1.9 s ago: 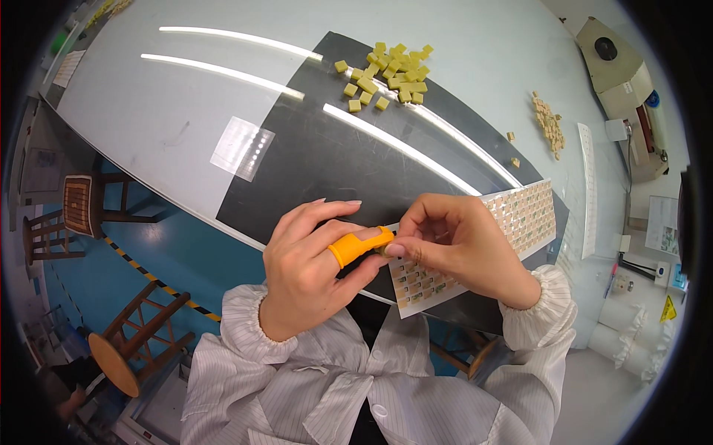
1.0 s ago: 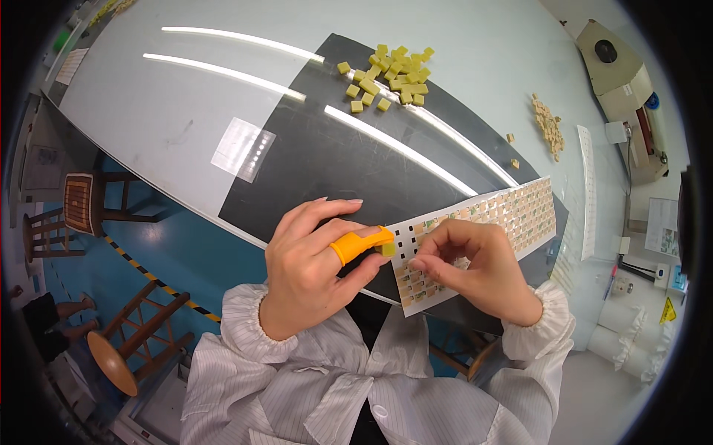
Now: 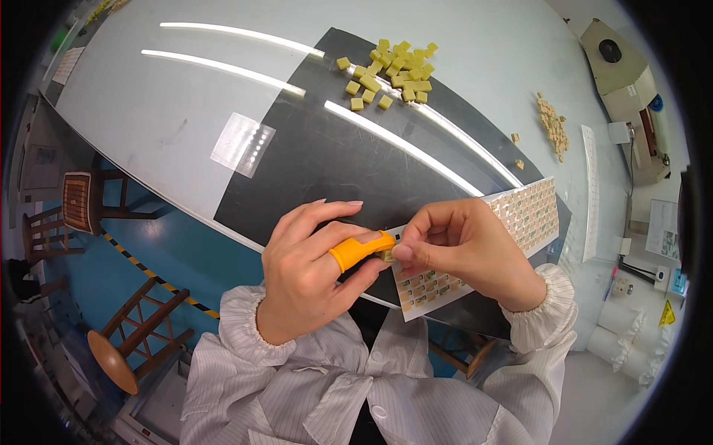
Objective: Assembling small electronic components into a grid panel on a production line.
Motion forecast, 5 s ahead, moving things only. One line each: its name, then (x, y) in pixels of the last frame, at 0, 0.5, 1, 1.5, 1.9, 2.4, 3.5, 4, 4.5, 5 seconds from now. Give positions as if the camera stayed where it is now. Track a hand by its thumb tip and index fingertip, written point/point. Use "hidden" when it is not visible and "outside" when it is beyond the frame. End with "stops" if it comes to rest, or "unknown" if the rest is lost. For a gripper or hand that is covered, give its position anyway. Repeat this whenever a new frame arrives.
white sheet of adhesive stickers: (492, 236) (492, 236) (492, 236) (492, 236) (492, 236) (500, 229) (487, 218) stops
row of yellow foam cubes: hidden hidden hidden (387, 252) (389, 258) (394, 263) (420, 245) (419, 254) (401, 267) (396, 271)
small yellow foam cube: (387, 255) (388, 256) (411, 238) (433, 219) (502, 147) stops
left hand: (378, 261)/(373, 244) (379, 260)/(373, 243) (373, 260)/(372, 238) (372, 256)/(368, 241) (371, 260)/(372, 247) (382, 268)/(382, 249) (411, 253)/(404, 242) (406, 262)/(399, 249) (383, 267)/(383, 256) (382, 270)/(382, 257)
right hand: (400, 252)/(406, 256) (399, 253)/(405, 258) (391, 257)/(406, 261) (428, 228)/(429, 228) (449, 247)/(454, 206) (432, 248)/(431, 233) (458, 219)/(456, 211) (444, 232)/(453, 235) (420, 265)/(424, 269) (411, 267)/(411, 269)

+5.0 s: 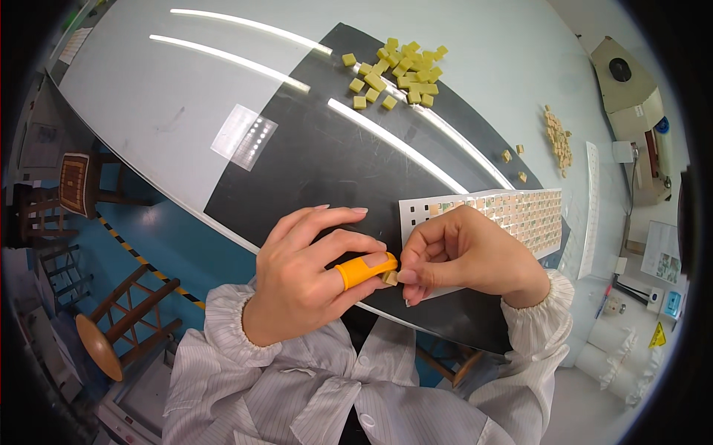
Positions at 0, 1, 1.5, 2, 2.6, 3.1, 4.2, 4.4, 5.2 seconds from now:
right hand: (404, 275)/(403, 277) (406, 276)/(405, 278) (403, 274)/(403, 277) (402, 273)/(403, 277) (389, 275)/(408, 278) (401, 283)/(408, 270) (433, 257)/(439, 247) (435, 257)/(440, 248) (429, 257)/(438, 253)

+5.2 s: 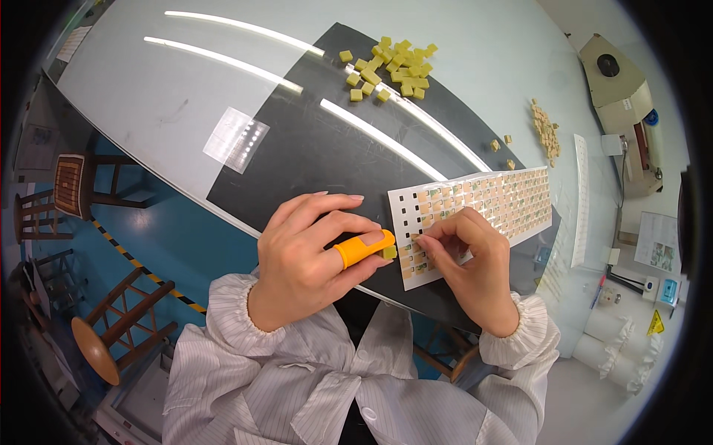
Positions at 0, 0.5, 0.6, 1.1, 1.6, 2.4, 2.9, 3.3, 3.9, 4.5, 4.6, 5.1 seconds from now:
right hand: (424, 242)/(433, 237) (403, 251)/(410, 261) (402, 251)/(407, 261) (398, 252)/(406, 260) (397, 252)/(404, 261) (387, 260)/(401, 266) (520, 173)/(524, 163) (416, 259)/(418, 249) (413, 269)/(419, 263) (409, 247)/(414, 251) (408, 250)/(413, 254) (408, 254)/(413, 255)

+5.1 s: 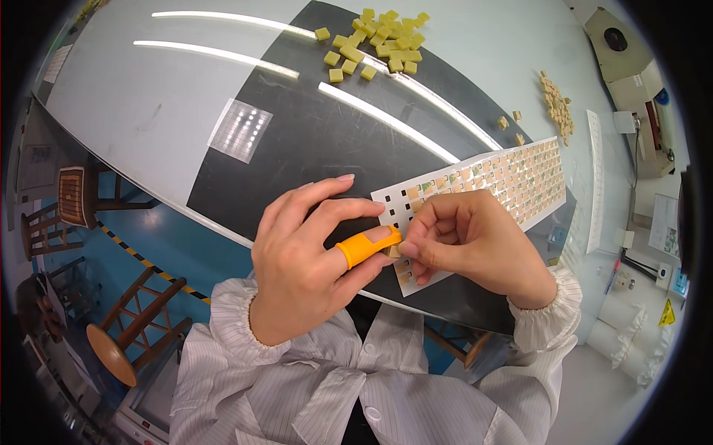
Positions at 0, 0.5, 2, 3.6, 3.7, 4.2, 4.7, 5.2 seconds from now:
right hand: (406, 252)/(412, 252) (398, 253)/(414, 250) (424, 254)/(432, 245) (403, 245)/(414, 247) (402, 248)/(412, 246) (394, 257)/(411, 254) (495, 202)/(501, 180) (412, 271)/(413, 261)

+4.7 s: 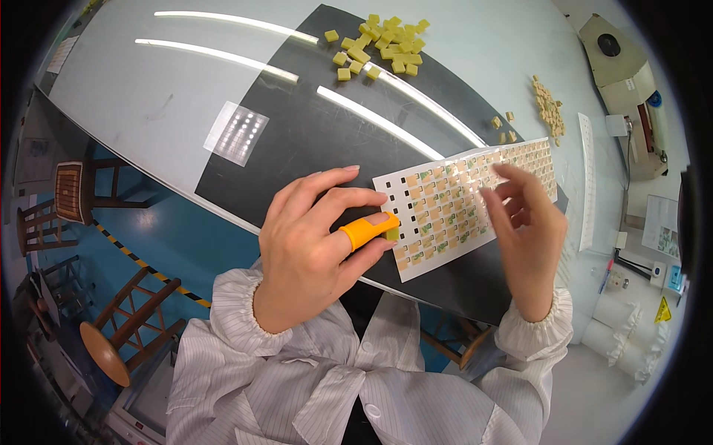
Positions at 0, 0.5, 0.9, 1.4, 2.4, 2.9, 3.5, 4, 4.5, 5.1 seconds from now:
yellow foam strip: hidden hidden hidden hidden hidden (415, 48) (414, 52) (411, 222) (400, 239) (395, 239)
right hand: (490, 196)/(495, 175) (412, 262)/(413, 251) (417, 251)/(419, 240) (424, 79)/(426, 64) (426, 73)/(427, 64) (420, 51)/(416, 40) (415, 58)/(419, 47) (424, 230)/(417, 215) (417, 247)/(409, 232) (443, 257)/(440, 225)

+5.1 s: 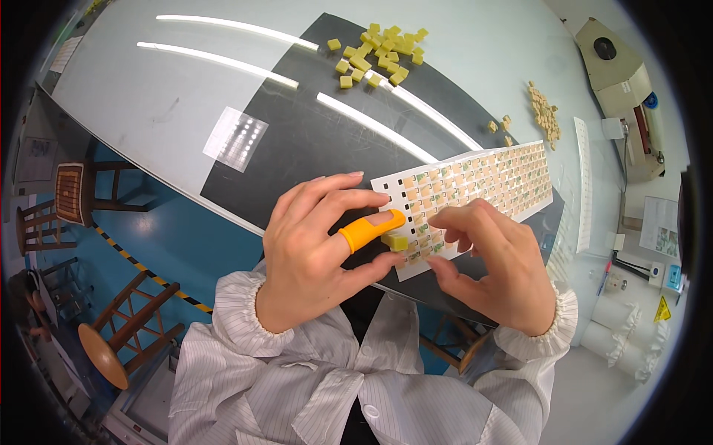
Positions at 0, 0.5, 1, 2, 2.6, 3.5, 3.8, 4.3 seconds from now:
right hand: (442, 258)/(439, 227) (409, 263)/(414, 249) (407, 262)/(413, 250) (411, 246)/(413, 245) (412, 247)/(415, 249) (405, 238)/(420, 229) (403, 255)/(412, 236) (400, 244)/(416, 232)

